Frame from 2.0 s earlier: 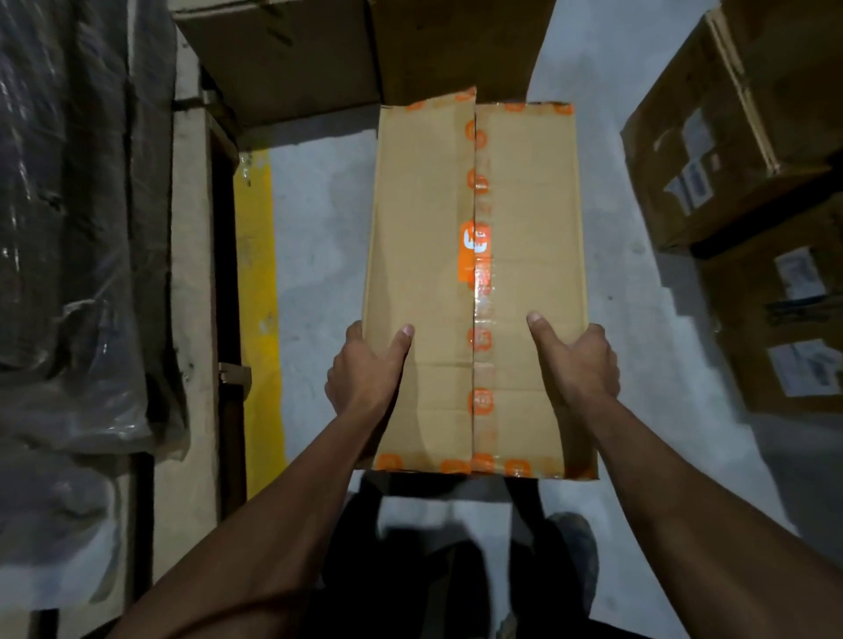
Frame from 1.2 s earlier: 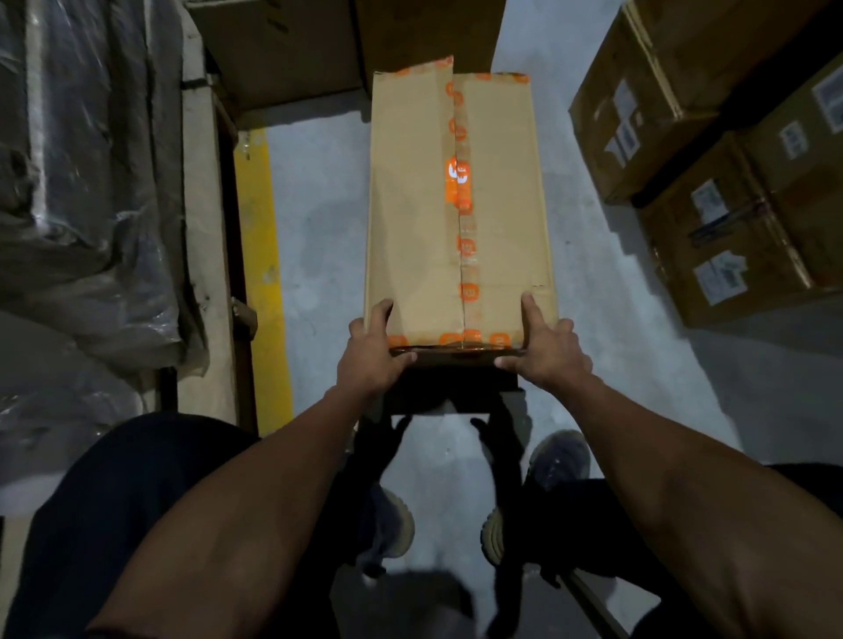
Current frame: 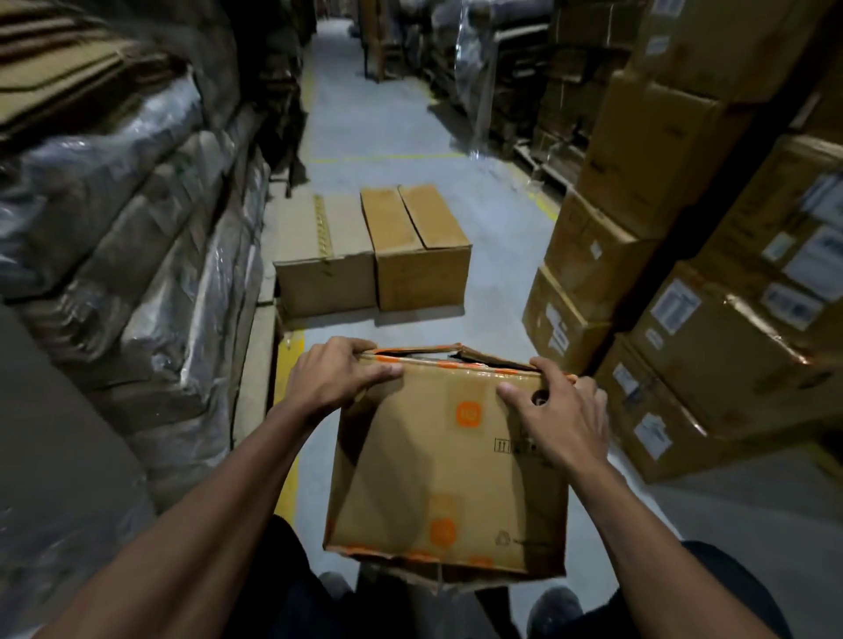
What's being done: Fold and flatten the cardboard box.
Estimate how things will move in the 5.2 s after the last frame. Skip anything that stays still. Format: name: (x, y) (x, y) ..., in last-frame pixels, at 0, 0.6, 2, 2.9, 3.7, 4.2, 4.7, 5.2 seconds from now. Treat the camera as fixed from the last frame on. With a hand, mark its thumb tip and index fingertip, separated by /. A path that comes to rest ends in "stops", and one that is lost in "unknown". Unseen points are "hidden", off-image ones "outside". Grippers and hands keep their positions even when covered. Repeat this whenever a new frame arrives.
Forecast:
cardboard box with orange-logo tape: (450, 461) (457, 393) (458, 437) (447, 427) (435, 451) (438, 423) (438, 422) (416, 420)
left hand: (405, 365)/(374, 346) (408, 442)/(385, 347) (415, 335)/(388, 293) (403, 422)/(362, 423) (403, 431)/(359, 430) (405, 408)/(372, 398) (447, 440)/(431, 436) (390, 421)/(379, 414)
right hand: (504, 380)/(532, 359) (512, 312)/(535, 293) (524, 344)/(550, 304) (485, 427)/(524, 431) (462, 434)/(494, 416) (459, 432)/(480, 405) stops

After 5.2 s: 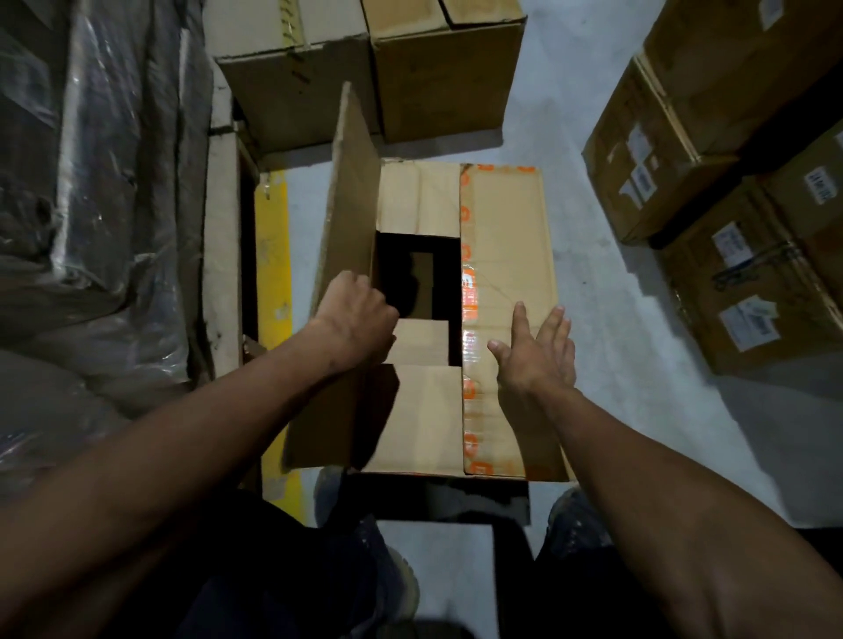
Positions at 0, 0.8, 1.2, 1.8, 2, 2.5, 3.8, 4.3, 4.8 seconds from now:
cardboard box with orange-logo tape: (432, 316) (435, 319) (435, 318) (469, 320) (465, 321) (455, 323) (456, 323) (452, 331) (449, 322)
left hand: (394, 323)/(377, 309) (363, 343)/(341, 351) (364, 344)/(340, 348) (363, 343)/(339, 351) (362, 343)/(337, 352) (364, 342)/(338, 351) (495, 459)/(463, 466) (499, 479)/(466, 454) (477, 485)/(453, 464)
right hand: (495, 338)/(524, 301) (446, 330)/(468, 291) (475, 320)/(479, 265) (649, 321)/(673, 299) (647, 306)/(670, 316) (568, 322)/(575, 351) (550, 373)/(576, 325) (559, 352)/(562, 344) (552, 361)/(555, 361)

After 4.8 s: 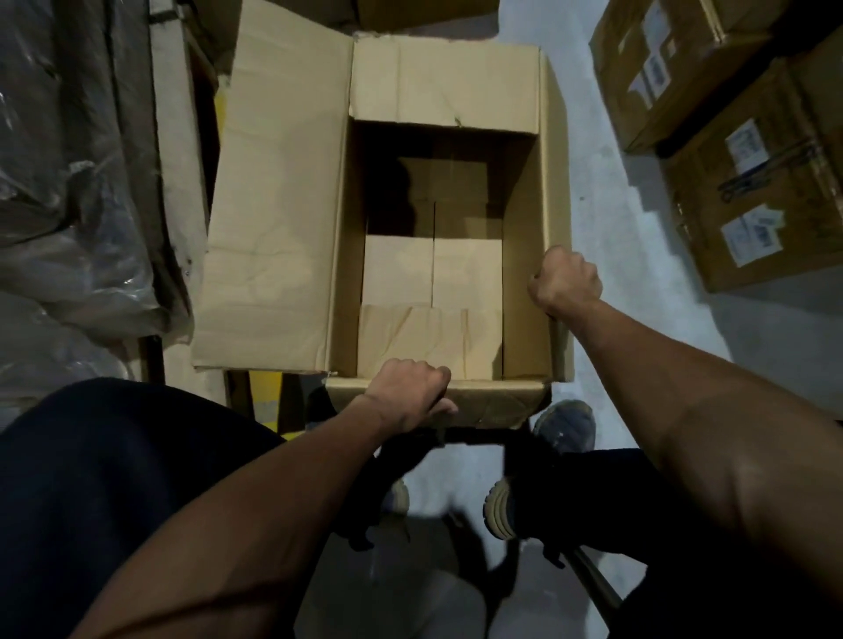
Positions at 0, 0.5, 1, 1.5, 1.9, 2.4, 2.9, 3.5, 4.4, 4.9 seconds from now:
cardboard box with orange-logo tape: (432, 237) (427, 263) (426, 259) (425, 232) (433, 210) (436, 222) (433, 234) (428, 241) (454, 221) (461, 203)
left hand: (460, 401)/(437, 382) (472, 383)/(441, 374) (432, 138)/(445, 167) (444, 80)/(444, 81) (464, 53)/outside (440, 60)/(442, 53) (406, 136)/(389, 90) (342, 270)/(301, 223) (329, 236)/(317, 195) (304, 209)/(279, 161)
right hand: (541, 277)/(545, 277) (534, 301)/(568, 278) (528, 170)/(581, 130) (525, 183)/(552, 151) (522, 184)/(557, 145) (521, 184)/(555, 147) (539, 195)/(571, 153) (523, 255)/(552, 250) (599, 217)/(607, 217) (650, 198)/(656, 192)

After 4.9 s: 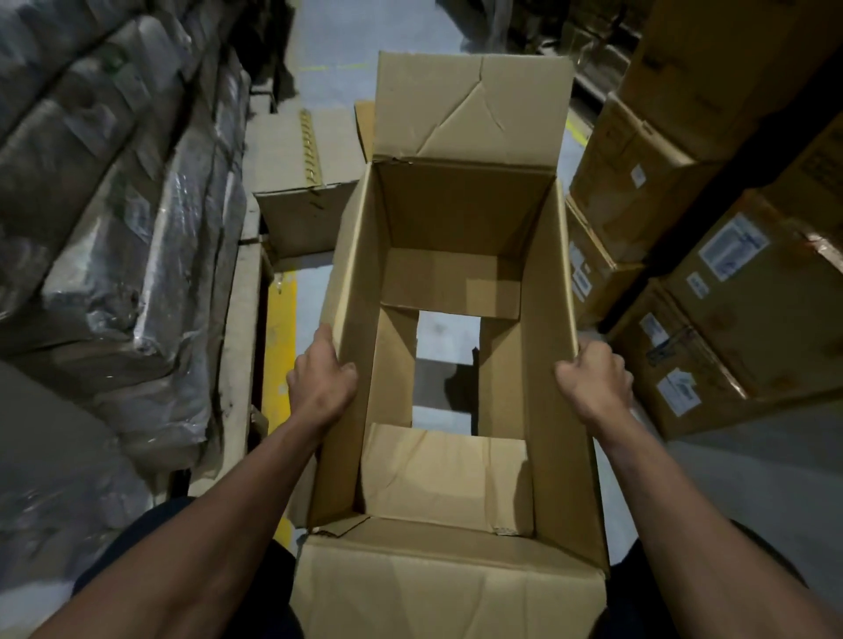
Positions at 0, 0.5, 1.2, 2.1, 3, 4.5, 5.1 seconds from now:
cardboard box with orange-logo tape: (450, 362) (460, 346) (454, 363) (461, 353) (454, 331) outside outside
left hand: (351, 364)/(339, 336) (489, 435)/(479, 416) (505, 497)/(498, 477) (458, 361)/(442, 327) (361, 317)/(343, 282) outside outside
right hand: (564, 361)/(569, 357) (574, 344)/(574, 333) (570, 340)/(573, 330) (573, 348)/(568, 336) (560, 342)/(565, 324) outside outside

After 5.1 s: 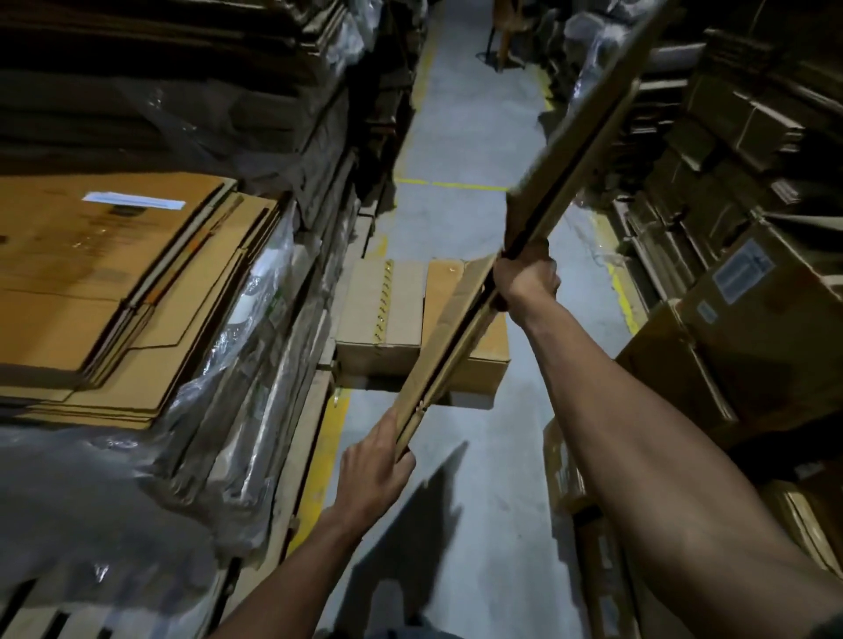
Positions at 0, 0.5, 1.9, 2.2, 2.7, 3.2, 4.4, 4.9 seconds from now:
cardboard box with orange-logo tape: (501, 270) (456, 353) (481, 400) (496, 389) (471, 395) (452, 441) (373, 330) (192, 251)
left hand: (409, 450)/(402, 406) (419, 384)/(423, 378) (401, 354)/(404, 366) (416, 353)/(406, 347) (388, 425)/(377, 429) (293, 490)/(283, 496) (213, 394)/(220, 430) (1, 378)/(41, 415)
right hand: (500, 252)/(517, 254) (497, 317)/(506, 291) (511, 441)/(517, 434) (522, 407)/(524, 394) (505, 423)/(516, 405) (492, 486)/(500, 464) (499, 463)/(473, 480) unknown

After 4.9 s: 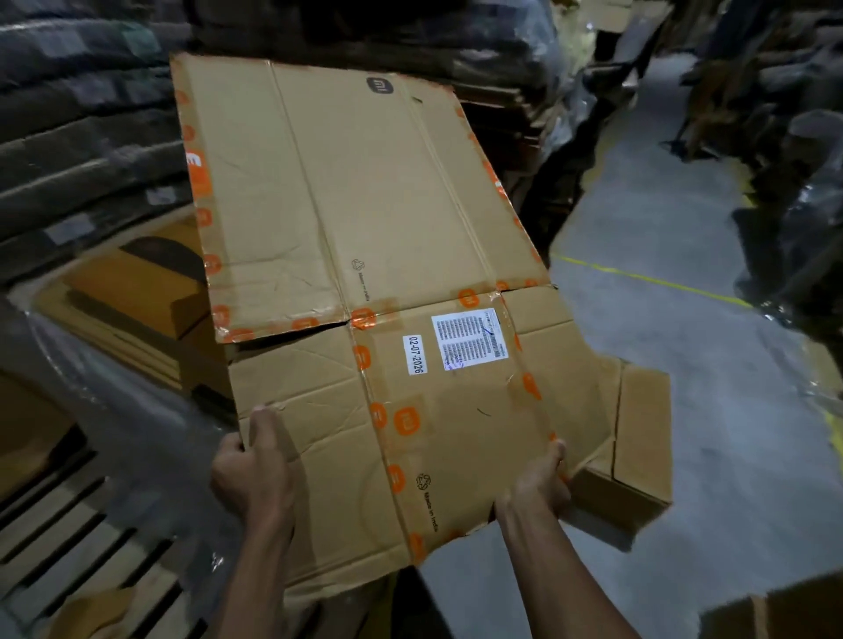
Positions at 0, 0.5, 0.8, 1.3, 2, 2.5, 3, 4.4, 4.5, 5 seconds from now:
cardboard box with orange-logo tape: (402, 316) (299, 237) (279, 218) (281, 266) (270, 263) (268, 262) (268, 262) hidden hidden hidden
plain orange-brown cardboard box: (630, 441) (630, 441) (630, 441) (630, 441) (630, 441) (630, 441) (630, 441) (630, 441) (630, 441) (613, 413)
left hand: (253, 409)/(266, 450) (189, 314)/(209, 351) (205, 283)/(225, 306) (260, 321)/(241, 346) (245, 321)/(214, 332) (297, 315)/(280, 309) (410, 337)/(401, 330) (612, 387)/(592, 384) (604, 393)/(584, 390) (587, 403)/(567, 396)

